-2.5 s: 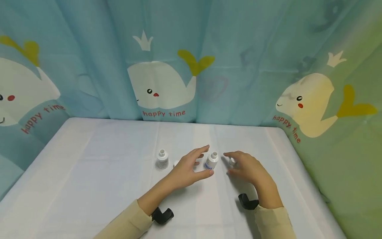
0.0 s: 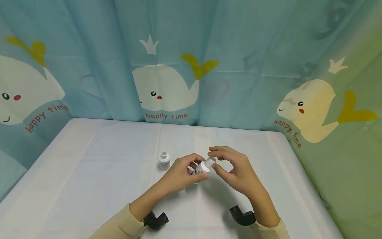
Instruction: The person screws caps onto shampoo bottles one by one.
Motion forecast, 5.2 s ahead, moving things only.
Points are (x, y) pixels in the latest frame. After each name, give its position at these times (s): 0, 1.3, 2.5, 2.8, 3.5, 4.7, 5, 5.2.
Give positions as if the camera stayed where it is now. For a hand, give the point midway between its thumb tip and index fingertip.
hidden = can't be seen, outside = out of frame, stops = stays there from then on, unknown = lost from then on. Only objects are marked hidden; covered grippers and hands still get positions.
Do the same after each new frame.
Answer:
right hand: (211, 161) (209, 165) (206, 166) (208, 166) (207, 166) stops

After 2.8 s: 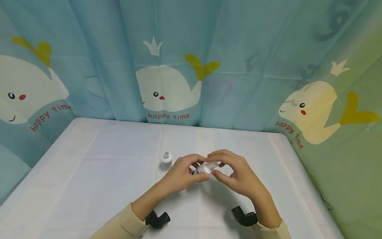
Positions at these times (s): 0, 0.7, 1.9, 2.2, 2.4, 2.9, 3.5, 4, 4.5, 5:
small white bottle with blue label: (202, 170) (201, 170) (201, 169) (201, 170) (200, 169) (200, 169) (200, 169) (199, 163) (210, 157) (223, 157)
white screw cap: (214, 165) (213, 165) (213, 165) (212, 166) (212, 166) (212, 166) (212, 164) (209, 155) (216, 149) (226, 147)
left hand: (209, 171) (209, 170) (208, 170) (208, 170) (208, 170) (208, 170) (208, 170) (205, 163) (216, 156) (226, 153)
right hand: (210, 167) (209, 167) (208, 167) (208, 168) (208, 169) (209, 169) (210, 165) (209, 159) (214, 159) (225, 154)

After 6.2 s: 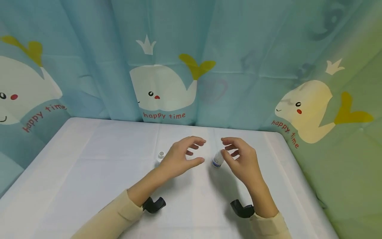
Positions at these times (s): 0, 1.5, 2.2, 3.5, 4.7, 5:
small white bottle: (160, 159) (160, 159) (162, 160) (172, 169) stops
white screw cap: (176, 167) (176, 167) (176, 168) (183, 162) stops
left hand: (205, 151) (158, 157) (164, 158) (178, 170) stops
right hand: (222, 146) (173, 171) (176, 169) (180, 163) stops

